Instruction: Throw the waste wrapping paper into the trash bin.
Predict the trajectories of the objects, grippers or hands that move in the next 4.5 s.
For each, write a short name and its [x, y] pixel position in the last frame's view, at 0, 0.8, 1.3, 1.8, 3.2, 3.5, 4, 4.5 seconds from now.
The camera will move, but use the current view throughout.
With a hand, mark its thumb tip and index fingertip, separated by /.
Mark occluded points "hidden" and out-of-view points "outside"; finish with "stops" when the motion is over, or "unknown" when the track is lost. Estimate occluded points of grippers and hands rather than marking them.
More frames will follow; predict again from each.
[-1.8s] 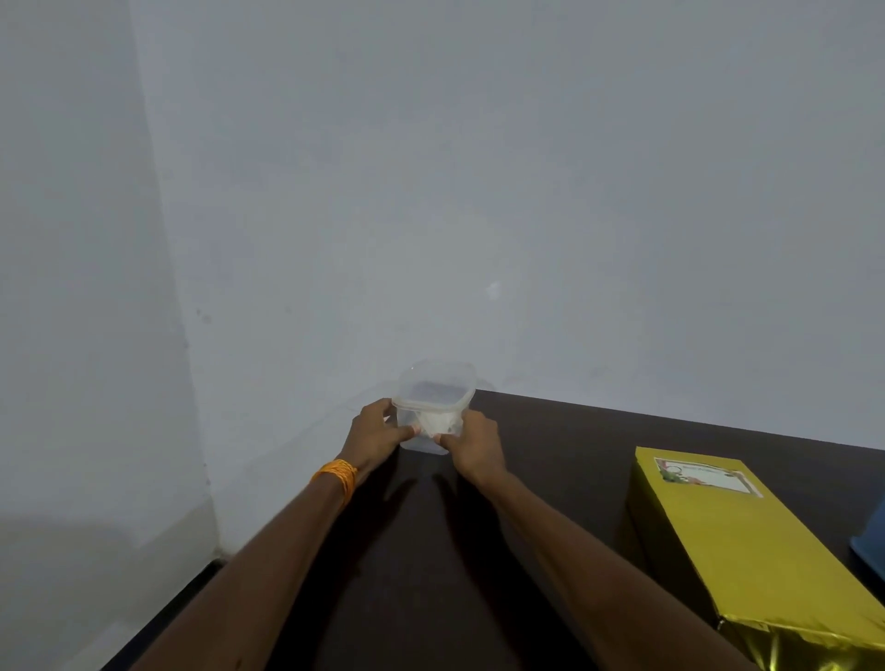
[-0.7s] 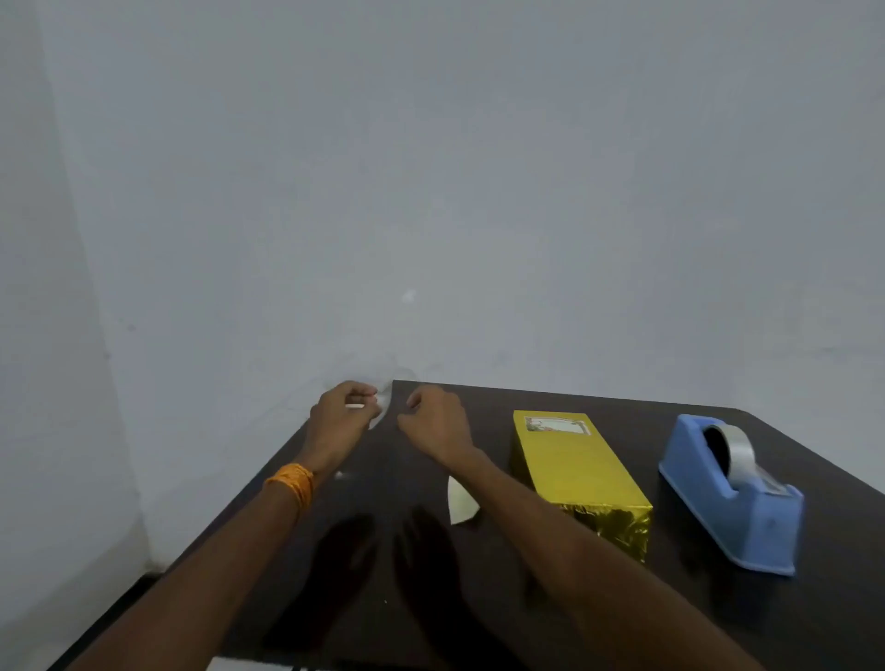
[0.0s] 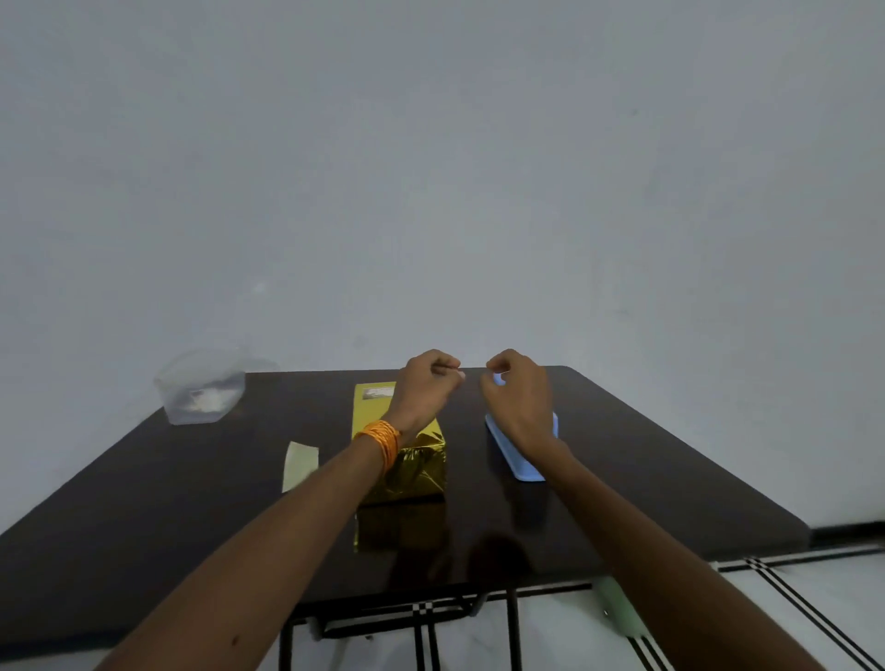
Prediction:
blue tape dispenser: [520, 445] [537, 420] [624, 425] [648, 427] stops
gold wrapped gift box: [394, 437] [394, 437] [394, 437] [394, 437] [400, 433] [400, 421] [393, 386] [394, 370]
left hand: [459, 375]/[459, 368] [542, 424]/[536, 430] [630, 426]/[620, 426] [651, 428]/[639, 432] [386, 417]/[382, 432] [390, 407]/[377, 421] [384, 380]/[375, 392] [379, 381]/[372, 385]
right hand: [488, 376]/[489, 369] [540, 422]/[556, 427] [633, 432]/[651, 438] [660, 425]/[672, 433] [423, 420]/[420, 424] [417, 406]/[416, 412] [407, 379]/[410, 378] [406, 376]/[417, 381]

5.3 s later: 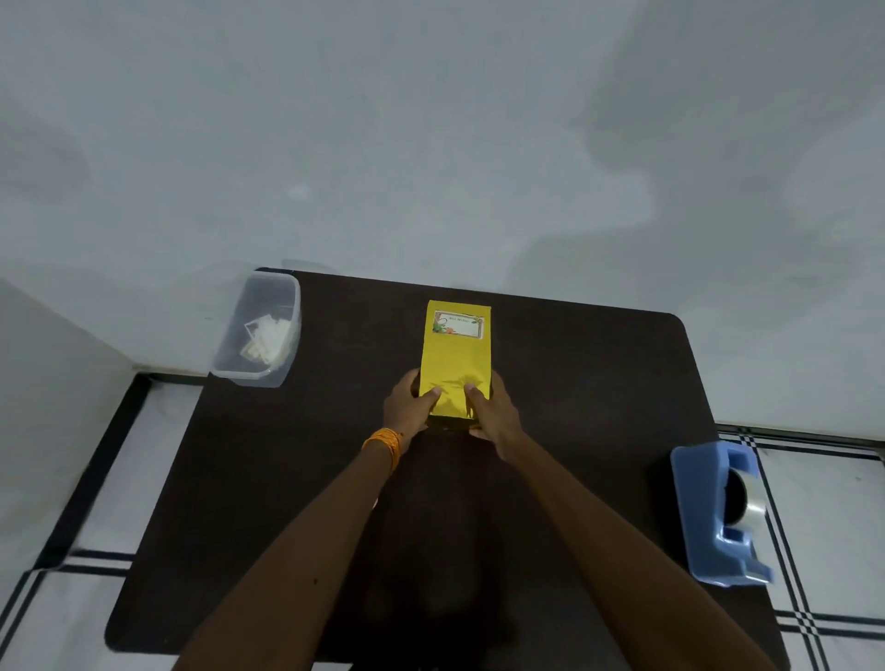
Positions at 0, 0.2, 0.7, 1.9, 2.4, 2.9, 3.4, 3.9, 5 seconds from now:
pale waste paper scrap: [361, 496] [361, 496] [361, 496] [371, 478] [481, 374] [592, 366] [786, 361] [825, 361] outside
left hand: [437, 387]/[420, 369] [437, 375]/[422, 357] [413, 375]/[404, 370] [361, 477]/[367, 474] [480, 365]/[476, 364] [580, 362]/[580, 356] [781, 369]/[778, 368] [820, 365]/[824, 361] outside
right hand: [468, 381]/[485, 368] [467, 370]/[484, 357] [492, 370]/[503, 383] [380, 469]/[373, 476] [484, 367]/[495, 370] [598, 377]/[596, 367] [780, 373]/[783, 380] [835, 364]/[824, 362] outside

